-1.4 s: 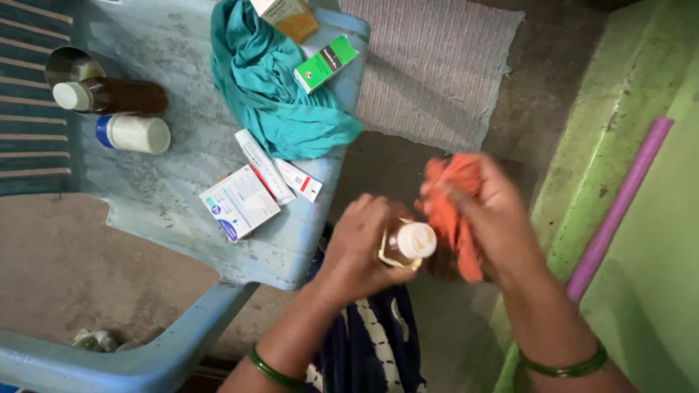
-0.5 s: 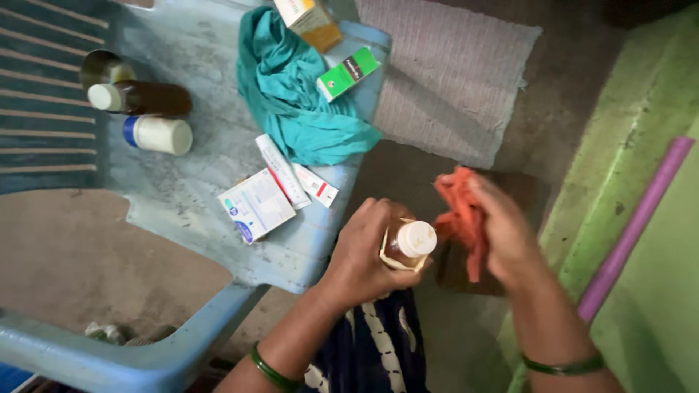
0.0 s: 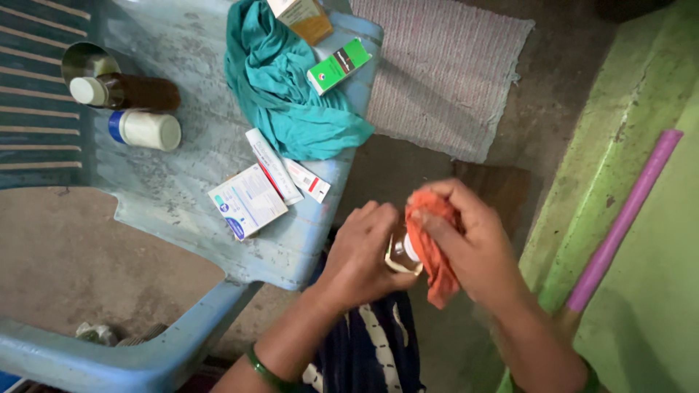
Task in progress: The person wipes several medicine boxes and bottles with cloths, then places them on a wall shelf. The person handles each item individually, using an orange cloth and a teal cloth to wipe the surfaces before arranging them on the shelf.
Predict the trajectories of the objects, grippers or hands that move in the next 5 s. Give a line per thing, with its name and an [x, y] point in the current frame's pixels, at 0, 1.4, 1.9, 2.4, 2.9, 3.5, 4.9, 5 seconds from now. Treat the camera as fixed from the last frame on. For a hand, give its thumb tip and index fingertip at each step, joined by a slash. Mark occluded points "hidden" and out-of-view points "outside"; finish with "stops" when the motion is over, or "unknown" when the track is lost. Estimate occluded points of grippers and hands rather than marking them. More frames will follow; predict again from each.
bottle in cream and green carton: [402, 252] [321, 240] [393, 228] [399, 248] [405, 254] [384, 246] [365, 210] [349, 199]
orange cloth: [433, 242] [425, 218] [479, 217] [444, 246] [433, 240] [397, 208] [369, 186] [349, 207]
left hand: [411, 270]/[395, 228] [405, 253]/[411, 169] [418, 255]/[376, 197] [418, 278]/[392, 214] [423, 290]/[399, 222] [357, 202]/[388, 192] [346, 167]/[386, 172] [326, 181]/[367, 167]
right hand: [425, 212]/[420, 201] [415, 238]/[421, 212] [506, 186]/[482, 155] [447, 214]/[439, 200] [430, 203]/[427, 190] [409, 208]/[417, 160] [391, 207]/[379, 157] [381, 232]/[374, 187]

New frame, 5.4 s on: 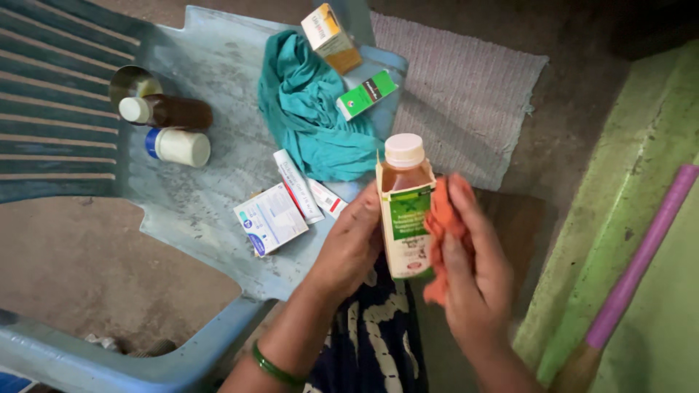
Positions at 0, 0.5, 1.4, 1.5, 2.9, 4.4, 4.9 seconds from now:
bottle in cream and green carton: [406, 216] [355, 204] [430, 242] [431, 255] [140, 221] [132, 242] [311, 220]
orange cloth: [441, 235] [430, 258] [435, 201] [436, 214] [247, 158] stops
teal cloth: [312, 114] [312, 114] [312, 114] [312, 114] [266, 94] [103, 88] [423, 206]
left hand: [370, 198]/[404, 175] [303, 205]/[353, 171] [449, 289]/[424, 202] [451, 298]/[425, 212] [179, 228]/[131, 196] [179, 251]/[121, 211] [302, 247]/[315, 184]
right hand: [450, 239]/[457, 195] [443, 234]/[431, 206] [474, 221]/[440, 204] [463, 236]/[439, 218] [296, 129]/[288, 81] [201, 115]/[175, 95] [476, 193]/[483, 157]

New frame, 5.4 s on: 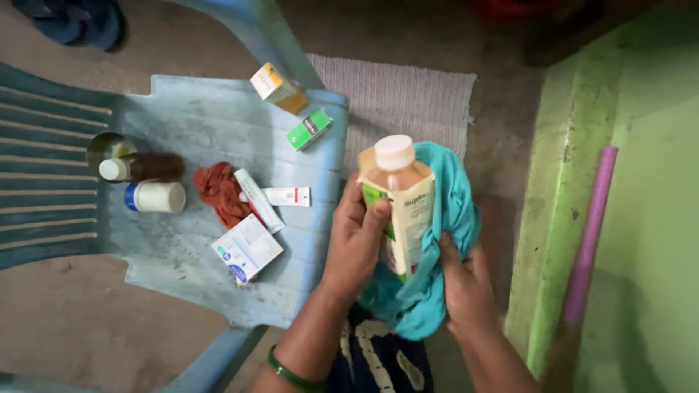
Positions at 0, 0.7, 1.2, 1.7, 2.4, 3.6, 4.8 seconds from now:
bottle in cream and green carton: [401, 210] [410, 191] [417, 216] [388, 202] [354, 171] [413, 218] [601, 212]
teal cloth: [439, 240] [461, 198] [452, 215] [449, 207] [416, 246] [446, 192] [530, 304]
left hand: [387, 202]/[387, 166] [434, 207]/[393, 173] [413, 216]/[410, 174] [379, 182]/[372, 151] [315, 164]/[333, 132] [441, 245]/[410, 199] [647, 257]/[582, 162]
right hand: [445, 238]/[436, 221] [427, 242]/[445, 211] [444, 211]/[435, 195] [454, 215]/[458, 185] [410, 237]/[417, 212] [444, 205]/[458, 178] [549, 216]/[507, 208]

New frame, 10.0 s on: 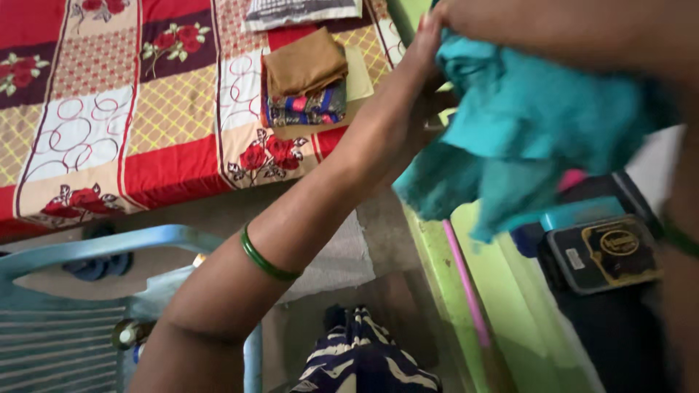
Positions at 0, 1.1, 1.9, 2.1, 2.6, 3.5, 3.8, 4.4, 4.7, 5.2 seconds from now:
teal cloth: [530, 126] [279, 272] [283, 294] [283, 293] [299, 290] [323, 284] [302, 309] [315, 298] [296, 313] [304, 301]
yellow and white medicine box: hidden [199, 255] [207, 260] [217, 263] [276, 268] [289, 285] [275, 279] [281, 291] [273, 287] [280, 296]
left hand: [425, 25]/[469, 24] [265, 268]/[261, 262] [212, 266]/[195, 259] [218, 271]/[206, 257] [278, 273]/[279, 260] [302, 289]/[292, 279] [269, 275]/[275, 268] [286, 287]/[282, 278] [270, 283]/[275, 274] [303, 314]/[290, 276]
right hand: [443, 30]/[460, 8] [281, 272]/[281, 244] [286, 296]/[282, 276] [289, 296]/[281, 275] [296, 303]/[302, 272] [323, 288]/[323, 264] [301, 332]/[293, 303] [315, 303]/[316, 279] [299, 333]/[293, 303] [311, 312]/[301, 289]

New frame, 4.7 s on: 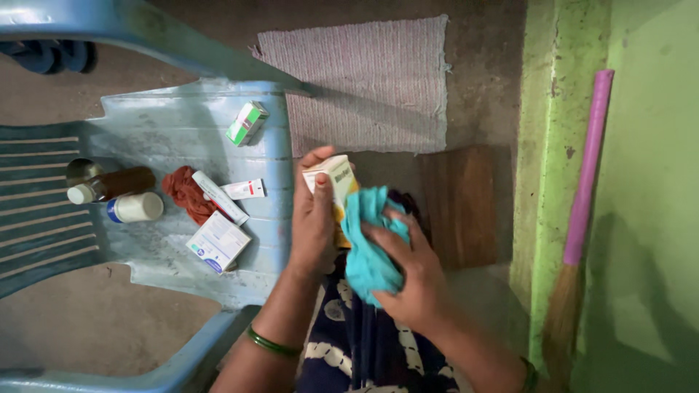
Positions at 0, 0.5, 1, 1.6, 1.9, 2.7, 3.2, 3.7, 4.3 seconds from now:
teal cloth: [371, 242] [390, 225] [367, 206] [377, 268] [419, 228] [418, 209] [375, 242] [380, 242] [459, 305]
yellow and white medicine box: [334, 192] [352, 222] [327, 173] [341, 196] [349, 199] [357, 199] [325, 189] [328, 183] [357, 205]
left hand: [323, 174]/[330, 151] [378, 236]/[362, 164] [313, 169]/[341, 155] [348, 185]/[324, 155] [333, 191]/[333, 148] [380, 220]/[358, 153] [305, 164]/[317, 145] [298, 157]/[324, 128] [338, 212]/[316, 44]
right hand: [372, 278]/[368, 227] [401, 248]/[388, 200] [355, 248]/[347, 200] [394, 236]/[379, 232] [421, 229]/[423, 203] [420, 225]/[415, 178] [374, 275]/[361, 233] [381, 268]/[375, 219] [457, 315]/[456, 225]

